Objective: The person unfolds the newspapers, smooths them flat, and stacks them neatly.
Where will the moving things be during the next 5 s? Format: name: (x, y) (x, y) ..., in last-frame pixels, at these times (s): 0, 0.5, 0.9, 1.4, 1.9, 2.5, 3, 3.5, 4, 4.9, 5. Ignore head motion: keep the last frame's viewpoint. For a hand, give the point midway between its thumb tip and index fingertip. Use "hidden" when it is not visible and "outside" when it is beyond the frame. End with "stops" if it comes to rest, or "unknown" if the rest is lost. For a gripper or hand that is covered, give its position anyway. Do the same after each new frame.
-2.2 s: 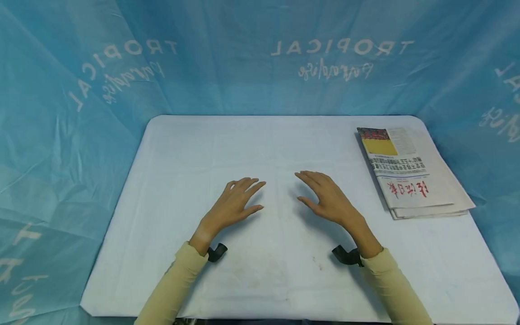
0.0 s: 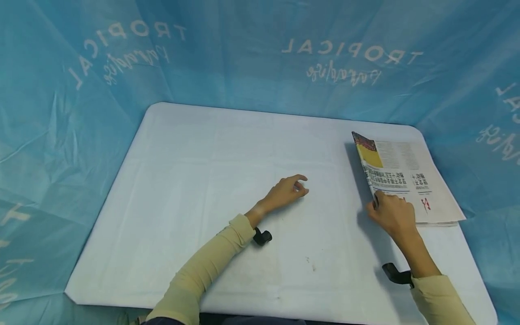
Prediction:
newspaper with red masthead: (392, 179) (377, 178) (358, 179) (336, 181) (328, 184) (319, 187) (309, 190) (286, 193) (268, 197) stops
left hand: (310, 185) (307, 185) (306, 187) (306, 186) (306, 185) (301, 189) (284, 196) (262, 195) (241, 202) (240, 194) (240, 188)
right hand: (379, 205) (363, 204) (344, 206) (322, 210) (310, 214) (300, 215) (287, 219) (286, 209) (285, 214) unknown

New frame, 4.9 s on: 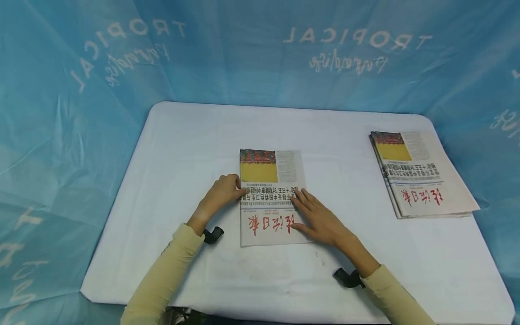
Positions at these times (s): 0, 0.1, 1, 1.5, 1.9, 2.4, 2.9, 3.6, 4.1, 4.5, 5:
left hand: (245, 191) (244, 185) (256, 154) (258, 156) (259, 154) (261, 155) (260, 153) (259, 154) (258, 155) (257, 153) (253, 151)

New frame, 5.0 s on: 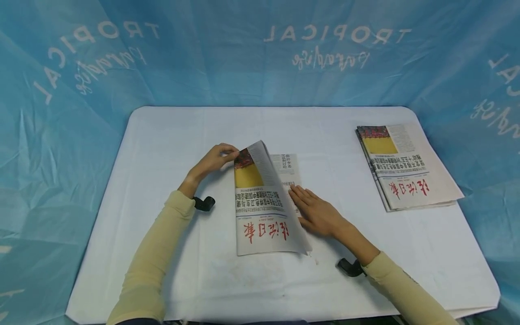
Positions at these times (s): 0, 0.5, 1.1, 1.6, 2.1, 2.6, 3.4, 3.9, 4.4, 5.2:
newspaper with red masthead: (266, 200) (260, 208) (250, 211) (253, 206) (262, 206) stops
left hand: (240, 154) (234, 168) (202, 187) (197, 179) (197, 182) (203, 184) (205, 182) (206, 182) (211, 186) (213, 188)
right hand: (292, 205) (297, 205) (301, 206) (308, 207) (318, 210) (322, 207) (323, 184) (322, 186) (323, 187) (320, 183)

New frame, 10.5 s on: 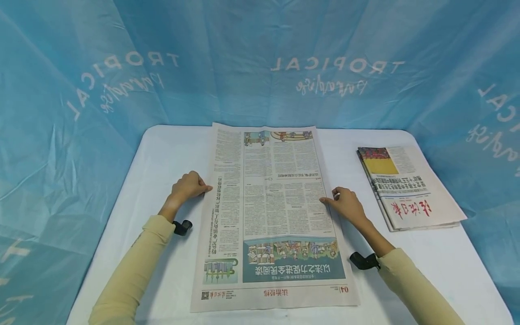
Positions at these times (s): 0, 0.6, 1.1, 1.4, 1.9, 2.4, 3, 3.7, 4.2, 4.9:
left hand: (208, 190) (207, 191) (226, 183) (260, 179) (310, 178) (315, 174) (318, 175) (309, 175) (309, 177) (285, 178)
right hand: (328, 199) (335, 223) (335, 226) (333, 227) (332, 235) (333, 238) (334, 239) (333, 213) stops

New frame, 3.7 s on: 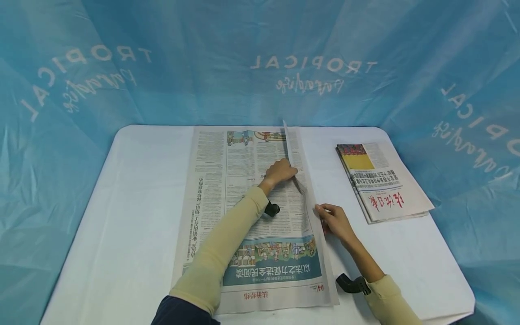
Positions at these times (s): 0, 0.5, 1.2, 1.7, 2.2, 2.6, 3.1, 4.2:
left hand: (291, 173) (292, 175) (267, 176) (236, 169) (238, 176) (230, 187) (213, 194) (163, 197)
right hand: (315, 209) (314, 209) (314, 208) (316, 201) (316, 201) (313, 197) (316, 195) (330, 192)

